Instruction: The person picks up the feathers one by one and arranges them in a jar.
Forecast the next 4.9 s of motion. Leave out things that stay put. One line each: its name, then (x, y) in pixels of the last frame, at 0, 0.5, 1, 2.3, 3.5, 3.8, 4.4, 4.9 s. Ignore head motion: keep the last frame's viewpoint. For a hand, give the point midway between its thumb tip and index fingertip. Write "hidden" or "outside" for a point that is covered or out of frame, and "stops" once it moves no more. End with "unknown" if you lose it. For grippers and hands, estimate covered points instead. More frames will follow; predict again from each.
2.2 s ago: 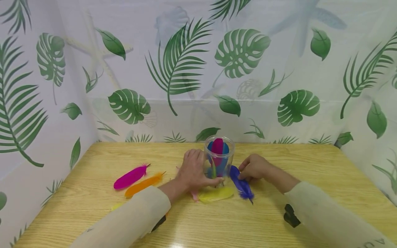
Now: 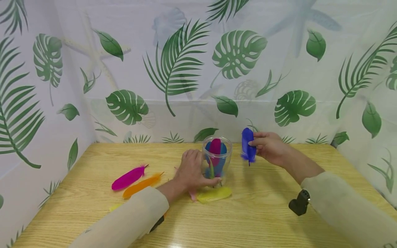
dark blue feather: (249, 145) (244, 136) (236, 130) (220, 151) (219, 158) stops
right hand: (250, 139) (250, 131) (245, 125) (230, 128) (245, 145) (241, 166) (235, 173) (234, 178)

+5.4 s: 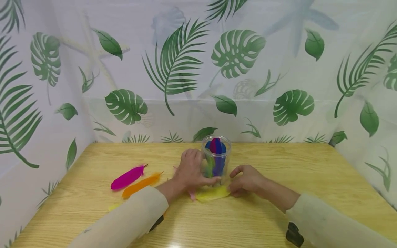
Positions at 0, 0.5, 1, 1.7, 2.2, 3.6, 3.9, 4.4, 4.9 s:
yellow feather: (213, 194) (213, 194) (216, 189) (229, 178) (227, 164) (222, 144) (211, 164) stops
right hand: (233, 178) (232, 178) (235, 171) (243, 155) (247, 142) (241, 128) (235, 129) (241, 136) (240, 149)

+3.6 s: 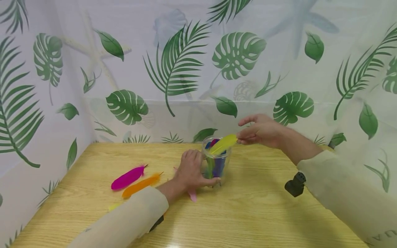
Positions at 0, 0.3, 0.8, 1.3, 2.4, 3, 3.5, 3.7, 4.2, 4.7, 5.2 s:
yellow feather: (222, 145) (214, 164) stops
left hand: (216, 167) (216, 167) (217, 166) (217, 166) (217, 166) (217, 166) (216, 166) (215, 166) (215, 166) (214, 166) (202, 162)
right hand: (241, 130) (235, 131) (241, 137) (240, 150) (236, 165) (229, 161) (222, 158) (221, 158) (221, 158) (222, 157) (224, 157)

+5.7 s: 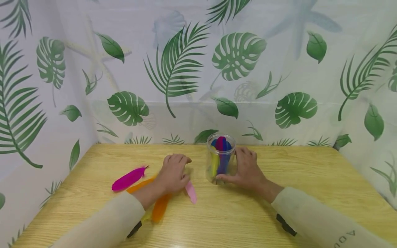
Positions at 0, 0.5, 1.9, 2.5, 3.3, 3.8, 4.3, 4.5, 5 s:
light pink feather: (190, 189) (189, 188) (191, 166) (178, 170) (178, 155) (183, 153) (186, 148) (188, 144) (194, 142)
left hand: (195, 164) (196, 166) (198, 165) (190, 164) (189, 148) (195, 145) (197, 138) (199, 134) (202, 131)

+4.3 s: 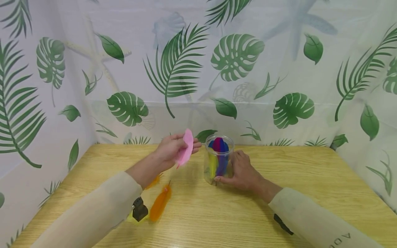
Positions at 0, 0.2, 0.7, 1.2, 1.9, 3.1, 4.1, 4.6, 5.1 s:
light pink feather: (185, 148) (187, 144) (193, 141) (196, 139) (196, 138) (204, 138) (208, 152) (206, 167) (206, 167)
clear plastic jar: (218, 159) (218, 160) (218, 161) (217, 163) (214, 168) stops
left hand: (197, 138) (198, 134) (201, 131) (204, 128) (204, 124) (211, 121) (213, 126) (213, 126) (207, 126)
right hand: (224, 162) (224, 162) (223, 162) (223, 164) (219, 168) stops

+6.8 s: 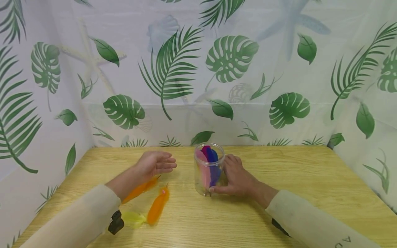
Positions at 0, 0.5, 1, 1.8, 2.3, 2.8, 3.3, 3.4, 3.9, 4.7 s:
orange feather: (158, 206) (158, 206) (158, 207) (173, 209) (193, 197) (192, 199) (191, 195) (189, 192) (188, 194) (183, 189)
left hand: (179, 152) (177, 162) (179, 173) (184, 177) (184, 183) (186, 192) (187, 185) (188, 186) (190, 190) (191, 189)

